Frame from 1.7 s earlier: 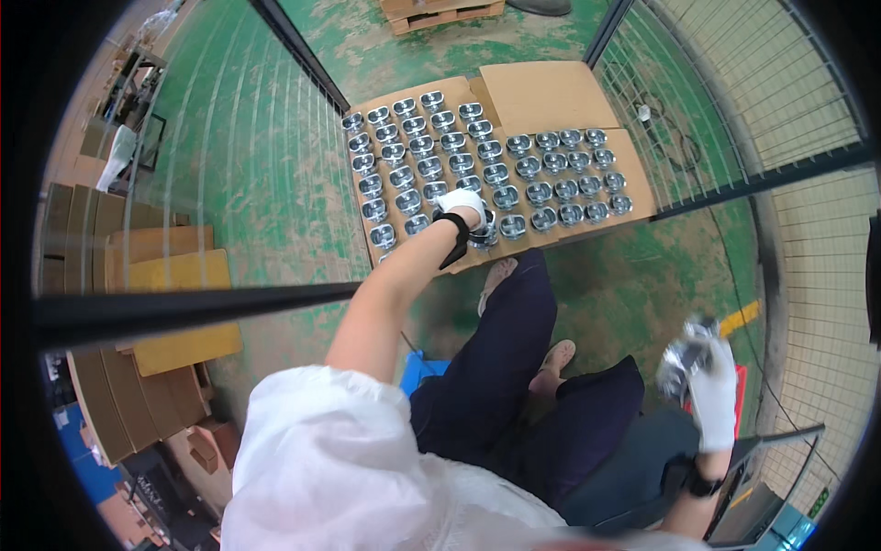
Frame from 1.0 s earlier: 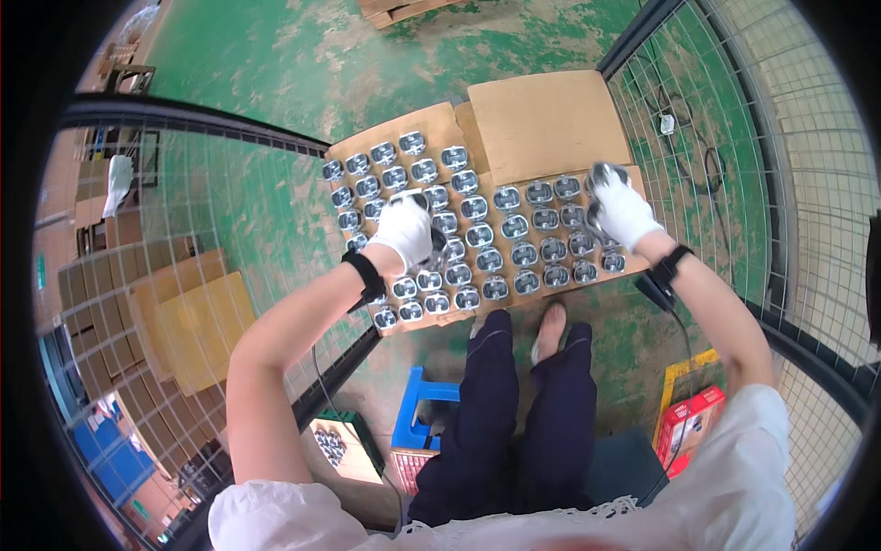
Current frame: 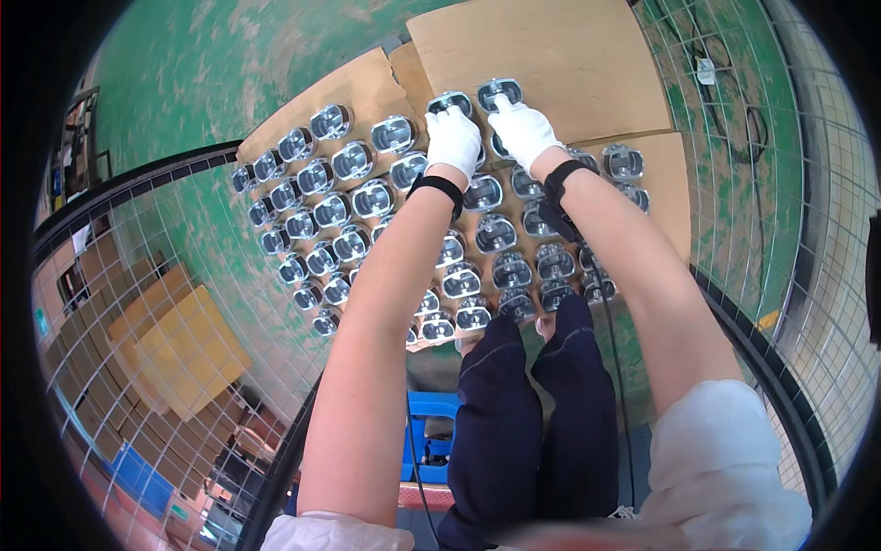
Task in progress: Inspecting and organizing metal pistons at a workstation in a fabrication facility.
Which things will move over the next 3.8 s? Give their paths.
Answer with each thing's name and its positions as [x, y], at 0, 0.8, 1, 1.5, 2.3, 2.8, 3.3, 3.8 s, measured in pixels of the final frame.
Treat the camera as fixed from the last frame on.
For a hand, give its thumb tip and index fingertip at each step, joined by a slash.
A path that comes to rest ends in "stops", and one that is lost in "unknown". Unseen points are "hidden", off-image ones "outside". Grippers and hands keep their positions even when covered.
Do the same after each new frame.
pair of metal pistons: hidden hidden [530, 498] [530, 498] [531, 484] [513, 483] [515, 492] outside
pair of metal pistons: hidden hidden hidden [516, 517] [505, 473] [496, 504] outside outside
left hand: [460, 139]/[459, 128] [559, 498]/[562, 487] [589, 548]/[593, 539] [572, 538]/[574, 532] [530, 481]/[529, 477] [512, 479]/[511, 476] [503, 494]/[508, 487] outside
right hand: [492, 115]/[498, 103] [571, 540]/[577, 529] outside [501, 528]/[500, 525] [503, 470]/[506, 468] [495, 504]/[498, 500] [479, 549]/[486, 547] outside

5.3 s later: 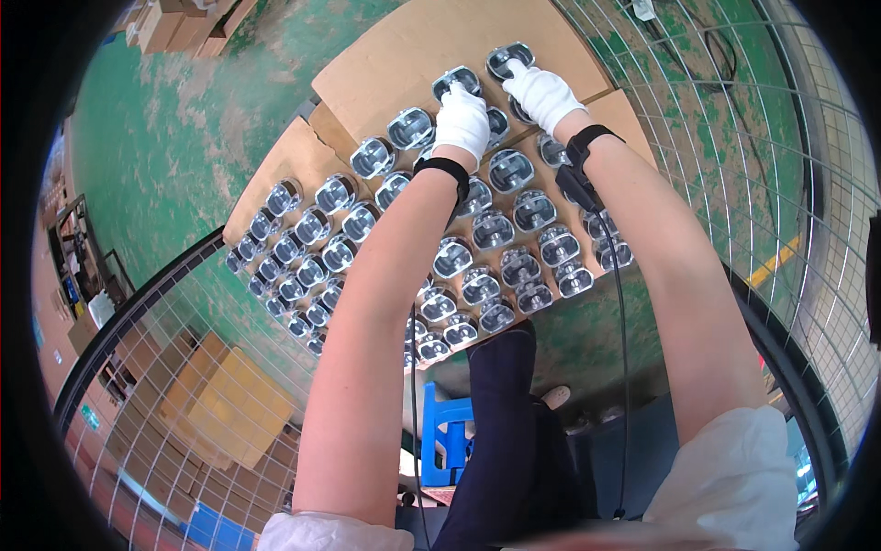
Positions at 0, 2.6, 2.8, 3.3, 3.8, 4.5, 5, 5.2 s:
pair of metal pistons: [472, 105] hidden hidden hidden hidden [445, 137] stops
pair of metal pistons: [518, 80] hidden hidden hidden hidden [496, 104] stops
pair of metal pistons: hidden [596, 485] [597, 490] [594, 479] outside [570, 538] [568, 321] [607, 222]
pair of metal pistons: [574, 493] [574, 493] [574, 493] [567, 484] [582, 491] [651, 518] [651, 253] [644, 241]
left hand: [471, 110]/[464, 102] [578, 476]/[582, 470] [581, 475]/[580, 475] [577, 463]/[581, 457] [586, 539]/[588, 535] [550, 476]/[545, 457] [542, 273]/[524, 255] [562, 202]/[551, 190]
right hand: [508, 82]/[511, 71] [591, 467]/[589, 464] [578, 487]/[581, 487] [566, 480]/[567, 477] [557, 515]/[565, 510] [641, 496]/[643, 490] [629, 249]/[635, 238] [623, 239]/[627, 230]

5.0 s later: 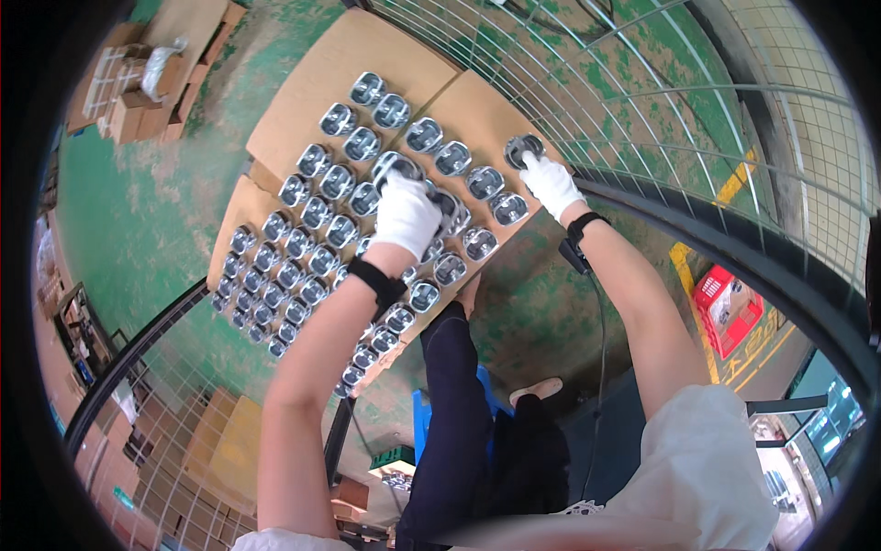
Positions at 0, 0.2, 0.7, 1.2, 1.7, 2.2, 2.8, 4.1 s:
pair of metal pistons: [417, 193] [449, 133] [481, 110] [495, 120] hidden hidden hidden hidden
pair of metal pistons: [530, 160] [529, 157] [531, 160] [554, 179] hidden hidden hidden hidden
large cardboard sheet: [640, 404] [640, 404] [640, 404] [640, 404] [640, 404] [640, 404] [640, 404] [664, 445]
left hand: [435, 199]/[420, 192] [447, 150]/[438, 145] [475, 117]/[466, 113] [535, 340]/[523, 334] [610, 528]/[618, 517] [596, 495]/[598, 483] [659, 462]/[665, 449] [709, 493]/[714, 488]
right hand: [524, 173]/[529, 163] [524, 170]/[527, 164] [524, 172]/[522, 154] [559, 395]/[560, 379] [612, 542]/[625, 540] [533, 487]/[532, 484] [567, 481]/[572, 482] [569, 504]/[572, 496]

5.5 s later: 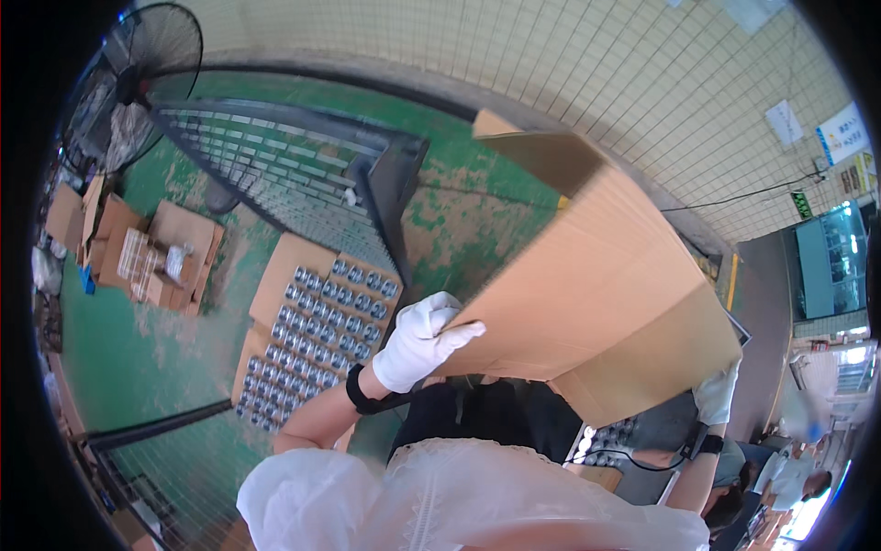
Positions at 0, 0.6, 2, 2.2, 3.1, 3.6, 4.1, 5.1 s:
large cardboard sheet: [599, 289] [567, 186] [388, 256] [427, 201] stops
pair of metal pistons: [523, 517] [523, 517] [523, 517] [523, 517] [523, 517] [523, 517] [523, 517] [503, 509]
left hand: [475, 338]/[468, 326] [532, 238]/[532, 223] [427, 419]/[415, 414] [405, 389]/[396, 380] [528, 475]/[532, 465] [530, 479]/[537, 472] [610, 506]/[606, 496] [517, 495]/[524, 490]
right hand: [728, 353]/[714, 342] [661, 176]/[657, 117] [428, 262]/[429, 265] [500, 310]/[502, 312] [473, 536]/[471, 533] outside outside [505, 505]/[504, 505]

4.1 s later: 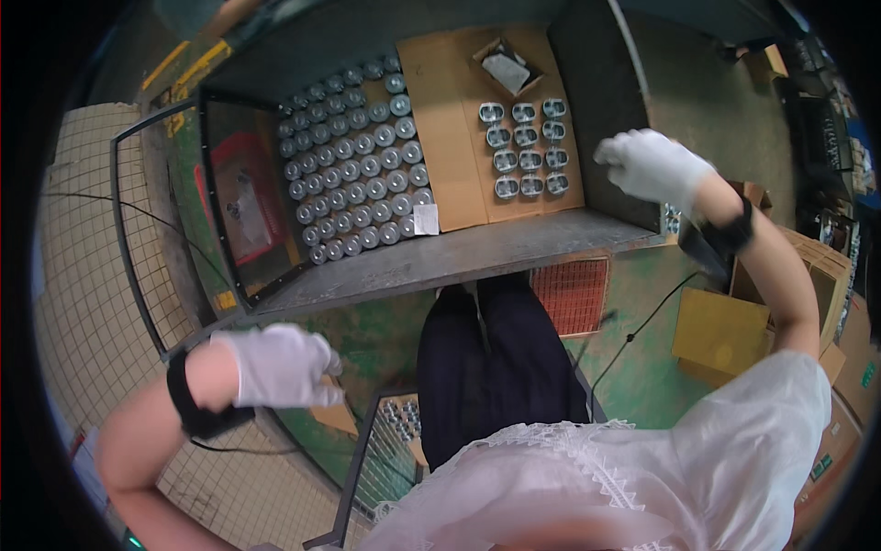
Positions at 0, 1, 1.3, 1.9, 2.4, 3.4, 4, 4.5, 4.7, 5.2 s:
pair of metal pistons: [505, 174] [497, 181] [408, 180] [422, 452] [494, 464] [443, 465] [425, 455] [424, 466] stops
pair of metal pistons: [530, 174] [536, 176] [524, 170] [378, 428] [408, 453] [416, 449] [416, 449] [416, 449] [416, 449] hidden
left hand: [337, 387]/[338, 359] [505, 186]/[496, 174] [417, 190]/[410, 189] [426, 447]/[431, 445] [490, 461]/[495, 456] [444, 461]/[445, 461] [424, 453]/[428, 454] [442, 445]/[442, 447] [456, 432]/[456, 430] [440, 454]/[440, 451]
right hand: [619, 174]/[607, 162] [532, 183]/[533, 179] [533, 170]/[522, 162] [385, 421]/[377, 423] [408, 452]/[409, 450] [416, 444]/[416, 446] [399, 425]/[400, 429] [415, 425]/[415, 427] [424, 424]/[423, 425] [416, 403]/[406, 399]

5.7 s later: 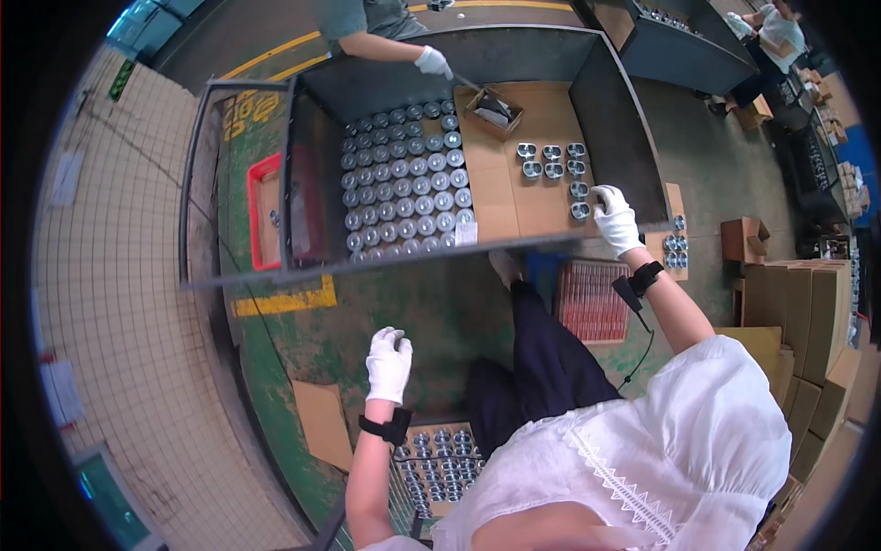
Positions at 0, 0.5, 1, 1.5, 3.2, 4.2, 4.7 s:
pair of metal pistons: [529, 160] [529, 160] [529, 160] [528, 167] [520, 479] [463, 511] [457, 508]
pair of metal pistons: [553, 161] [553, 161] [554, 170] [589, 183] [434, 510] stops
left hand: [405, 343]/[400, 337] [502, 196]/[492, 198] [512, 199]/[512, 195] [533, 176]/[531, 172] [519, 481]/[522, 478] [464, 506]/[466, 508] [458, 503]/[454, 504]
right hand: [595, 206]/[592, 191] [572, 176]/[558, 167] [548, 175]/[551, 171] [598, 201]/[591, 189] [435, 511]/[431, 508] [434, 482]/[435, 487] [427, 464]/[430, 468]

